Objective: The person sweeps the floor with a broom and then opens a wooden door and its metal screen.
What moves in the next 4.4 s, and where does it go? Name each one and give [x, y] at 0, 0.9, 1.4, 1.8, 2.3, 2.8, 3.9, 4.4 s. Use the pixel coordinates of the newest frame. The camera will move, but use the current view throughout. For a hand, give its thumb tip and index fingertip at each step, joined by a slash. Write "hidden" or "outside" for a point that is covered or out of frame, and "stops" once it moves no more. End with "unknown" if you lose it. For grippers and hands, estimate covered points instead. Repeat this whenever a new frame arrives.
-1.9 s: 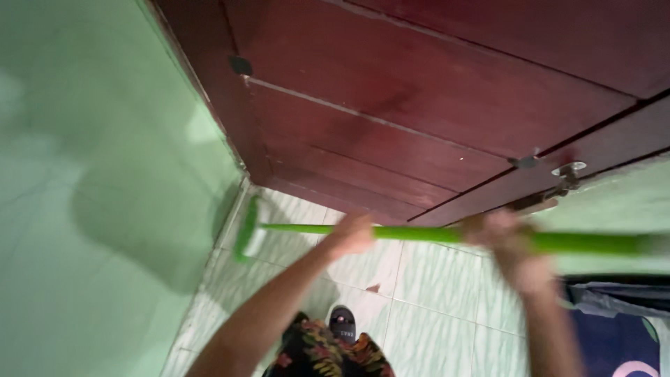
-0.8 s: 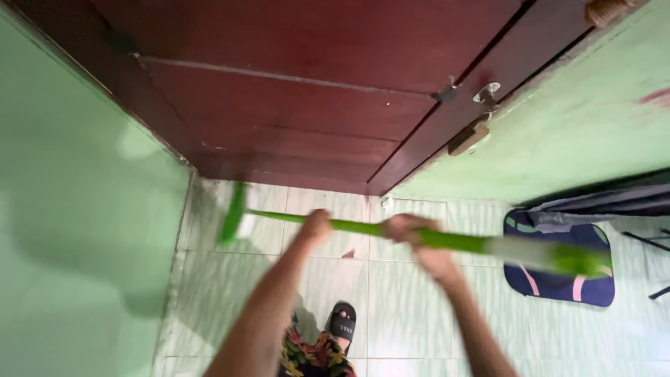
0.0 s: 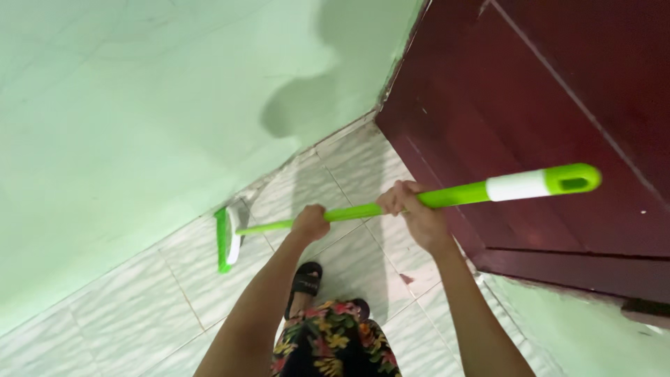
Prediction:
green and white broom: [331, 215] [384, 189] [473, 194] [581, 325] [445, 267] [606, 361] outside outside
left hand: [329, 220]/[329, 217] [375, 196]/[372, 194] [462, 196]/[462, 189] [556, 321]/[557, 322] [441, 266]/[434, 264] [597, 347]/[574, 354] outside outside
right hand: [406, 197]/[410, 207] [464, 144]/[467, 171] [595, 198]/[577, 229] outside [610, 341]/[596, 339] outside outside outside

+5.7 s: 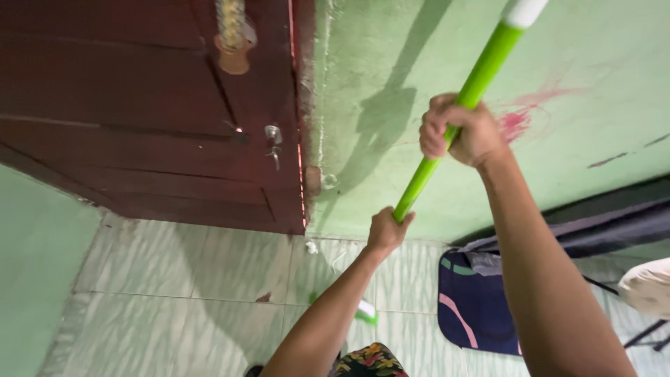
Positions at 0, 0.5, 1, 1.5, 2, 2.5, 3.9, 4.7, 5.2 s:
green and white broom: [406, 202] [421, 186] [411, 190] stops
dark red wooden door: [147, 94] [147, 94] [147, 94] [59, 45] [24, 135] outside outside outside outside
left hand: [412, 216]/[396, 222] [378, 193]/[369, 192] [276, 90]/[218, 64] [260, 35]/[260, 31] [168, 150]/[163, 151] [195, 303]/[180, 305] [152, 290]/[124, 276] [71, 370]/[6, 376] [145, 360]/[85, 339]
right hand: [434, 124]/[447, 132] [422, 120]/[441, 126] [342, 59]/[371, 21] [242, 27]/outside [163, 111]/[213, 89] [12, 305]/[81, 251] [64, 256]/[50, 217] outside outside

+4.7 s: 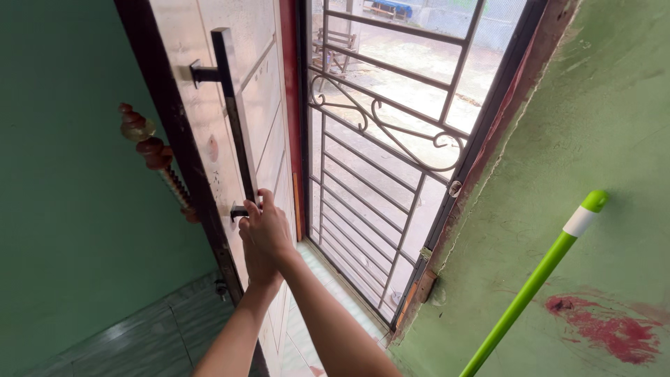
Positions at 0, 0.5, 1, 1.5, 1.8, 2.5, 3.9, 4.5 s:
green and white broom: [508, 319] [508, 319] [508, 319] [508, 319] [500, 336] [426, 338] [215, 298] [220, 339]
dark red wooden door: [230, 173] [260, 170] [302, 170] [306, 214] stops
left hand: [280, 239]/[270, 221] [309, 251]/[305, 224] [307, 277]/[315, 254] [352, 298]/[354, 274] [408, 311]/[409, 288] [398, 351]/[404, 319] [236, 321]/[240, 321] [234, 352]/[244, 348]
right hand: [244, 207]/[257, 191] [274, 197]/[286, 189] [335, 202]/[343, 210] [384, 251]/[385, 251] [490, 293]/[528, 305] [450, 292]/[437, 309] [194, 238]/[188, 260] [207, 304]/[203, 314]

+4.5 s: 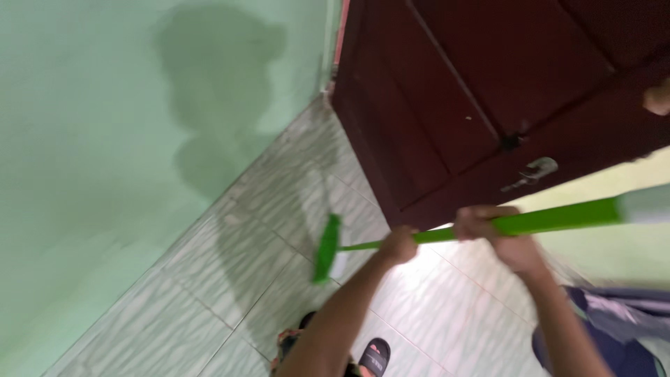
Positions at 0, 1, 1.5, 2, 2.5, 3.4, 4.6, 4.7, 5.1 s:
green and white broom: [421, 238] [405, 231] [466, 203] [408, 179] [563, 288] outside [668, 320] outside outside
left hand: [412, 241]/[417, 235] [391, 233]/[389, 231] [456, 213]/[447, 212] [404, 204]/[399, 197] [547, 309]/[522, 301] [632, 366]/[600, 351] [639, 340]/[627, 325] [635, 305]/[617, 293] outside
right hand: [469, 219]/[462, 229] [451, 224]/[444, 228] [544, 181]/[531, 194] [439, 174]/[435, 169] outside outside outside outside outside

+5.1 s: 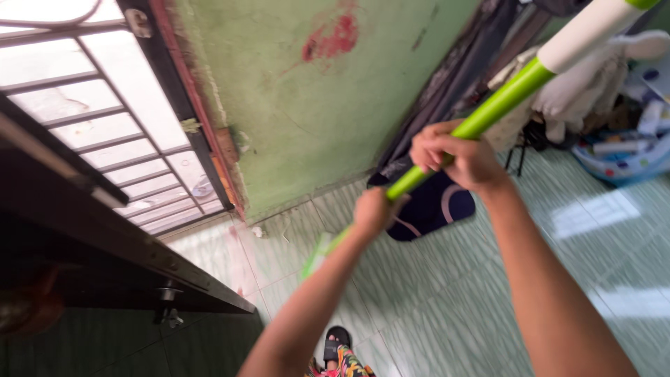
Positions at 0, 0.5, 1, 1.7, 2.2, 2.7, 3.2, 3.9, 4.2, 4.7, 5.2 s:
green and white broom: [395, 192] [327, 212] [362, 174] [331, 148] [280, 170] [285, 157] [260, 119] [270, 81] [267, 74] stops
left hand: [404, 202]/[385, 205] [347, 215]/[331, 223] [378, 174]/[371, 169] [343, 160]/[338, 163] [295, 184]/[288, 191] [304, 179]/[297, 188] [277, 148]/[266, 148] [186, 137]/[185, 145] [157, 154]/[159, 161] [201, 162]/[200, 166] [191, 164]/[191, 167]
right hand: [423, 151]/[432, 164] [321, 191]/[327, 195] [348, 171]/[352, 172] [329, 124]/[336, 129] [264, 155]/[277, 155] [244, 120]/[259, 130] [248, 53]/[258, 68] [239, 53]/[277, 55] [224, 105]/[260, 119] [202, 157]/[206, 147] [204, 150]/[212, 142]

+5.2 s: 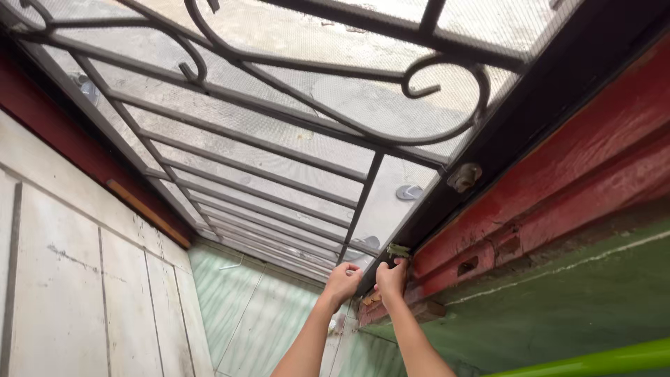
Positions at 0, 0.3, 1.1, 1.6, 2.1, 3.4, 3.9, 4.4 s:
green and white broom: [597, 363] [597, 363] [597, 363] [597, 363] [597, 363] [536, 360] [373, 332] [300, 221]
metal screen door with bars: [272, 105] [272, 105] [272, 105] [272, 105] outside [275, 129] stops
crumpled white paper scrap: [335, 326] [335, 326] [335, 326] [335, 326] [335, 326] [335, 326] [335, 326] [220, 262]
left hand: [360, 273]/[359, 272] [358, 272]/[356, 271] [425, 92]/[418, 118] unknown
right hand: [383, 265]/[396, 258] [384, 263]/[405, 256] [418, 150]/[419, 168] unknown

